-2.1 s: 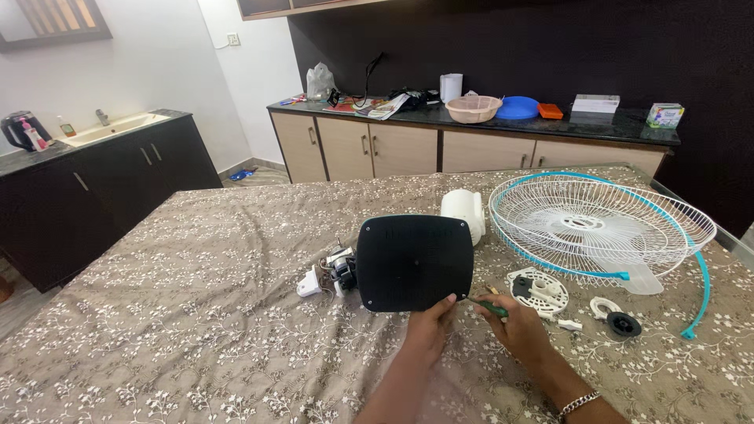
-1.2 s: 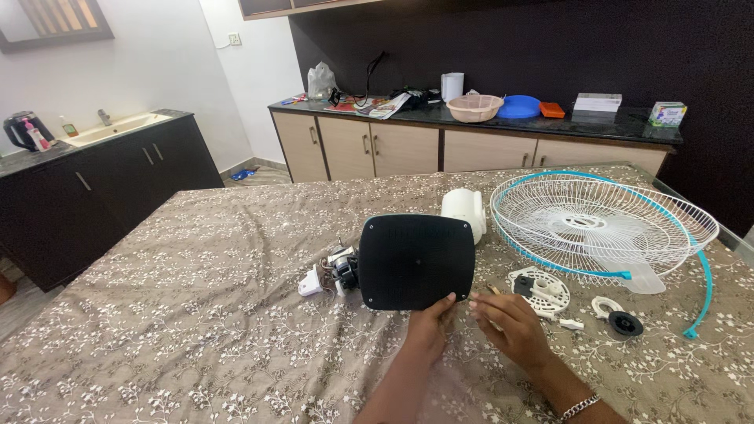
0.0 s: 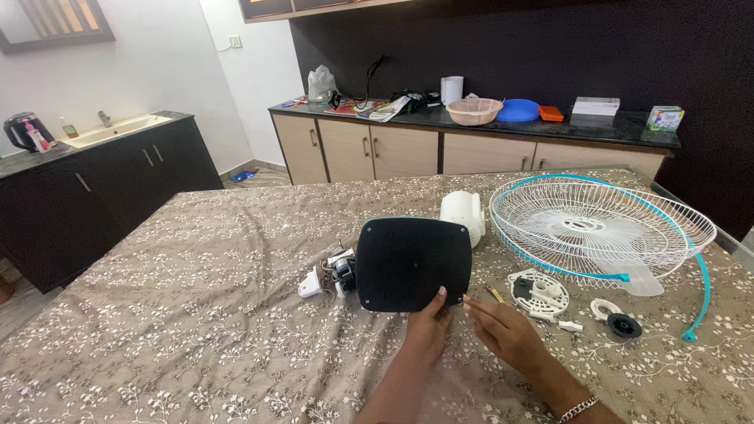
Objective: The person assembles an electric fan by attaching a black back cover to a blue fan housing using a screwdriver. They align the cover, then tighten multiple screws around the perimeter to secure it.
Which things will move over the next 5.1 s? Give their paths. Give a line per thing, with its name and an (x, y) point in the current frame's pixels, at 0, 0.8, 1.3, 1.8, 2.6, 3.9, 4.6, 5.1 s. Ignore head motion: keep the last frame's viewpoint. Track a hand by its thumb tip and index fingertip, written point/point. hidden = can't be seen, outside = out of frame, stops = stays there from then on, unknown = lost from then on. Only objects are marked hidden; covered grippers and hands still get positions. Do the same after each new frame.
right hand: (471, 326)/(465, 305) (471, 328)/(464, 317) (466, 331)/(463, 319) (472, 325)/(463, 310) (473, 322)/(469, 302) (467, 324)/(474, 317) (470, 318)/(470, 301) (472, 318)/(475, 293)

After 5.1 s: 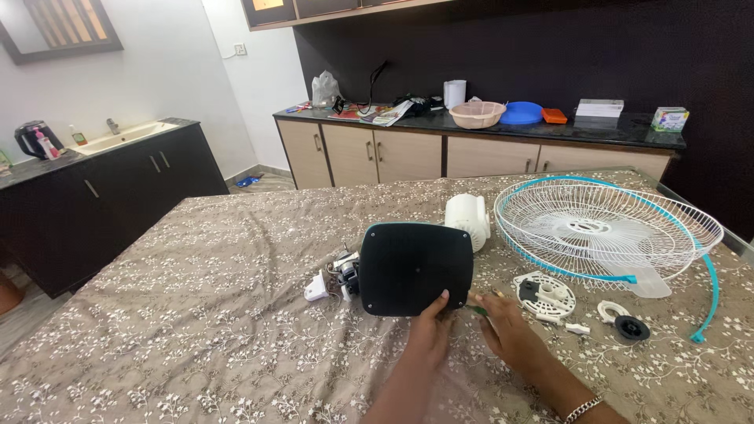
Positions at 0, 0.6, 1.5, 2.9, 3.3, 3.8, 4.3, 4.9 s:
blue fan base with black cover: (416, 270) (420, 268) (451, 268) (406, 255) (299, 283) (254, 318) (247, 323) (247, 323)
green-handled screwdriver: (478, 310) (491, 311) (524, 289) (516, 295) (502, 302) (497, 307) (489, 312) (477, 328)
left hand: (445, 293)/(440, 284) (448, 297)/(434, 285) (398, 278)/(387, 276) (374, 287)/(362, 260) (242, 286)/(235, 269) (196, 328)/(186, 316) (308, 281)/(295, 274) (369, 279)/(332, 265)
right hand: (478, 321)/(480, 296) (481, 319)/(495, 309) (516, 289)/(514, 291) (507, 293)/(501, 300) (491, 300)/(493, 310) (485, 307)/(486, 313) (478, 316)/(482, 307) (469, 336)/(475, 327)

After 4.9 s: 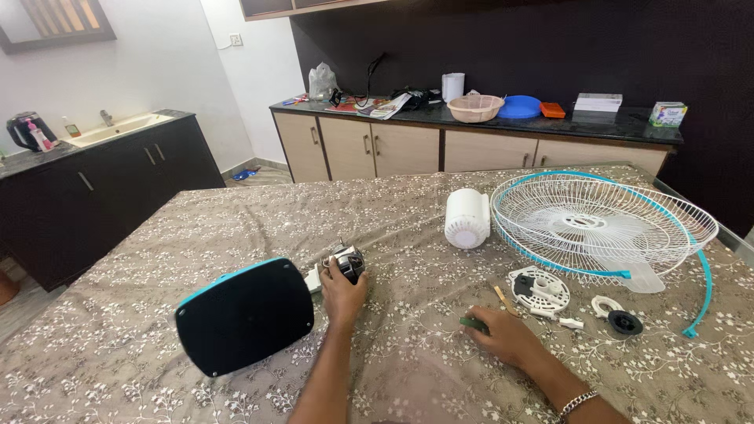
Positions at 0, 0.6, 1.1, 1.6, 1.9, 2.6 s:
green-handled screwdriver: (472, 323) (471, 324) (473, 325) (484, 304) (485, 311) (485, 321)
fan motor with white bracket: (345, 265) (345, 265) (347, 265) (413, 269) (445, 279) (442, 280)
left hand: (365, 274)/(328, 260) (364, 269)/(332, 255) (359, 263)/(338, 256) (422, 276)/(406, 257) (452, 287)/(437, 263) (445, 292)/(424, 276)
right hand: (465, 330)/(470, 322) (464, 332)/(469, 323) (464, 333)/(468, 322) (479, 311)/(481, 297) (477, 315)/(478, 301) (515, 299)/(520, 287)

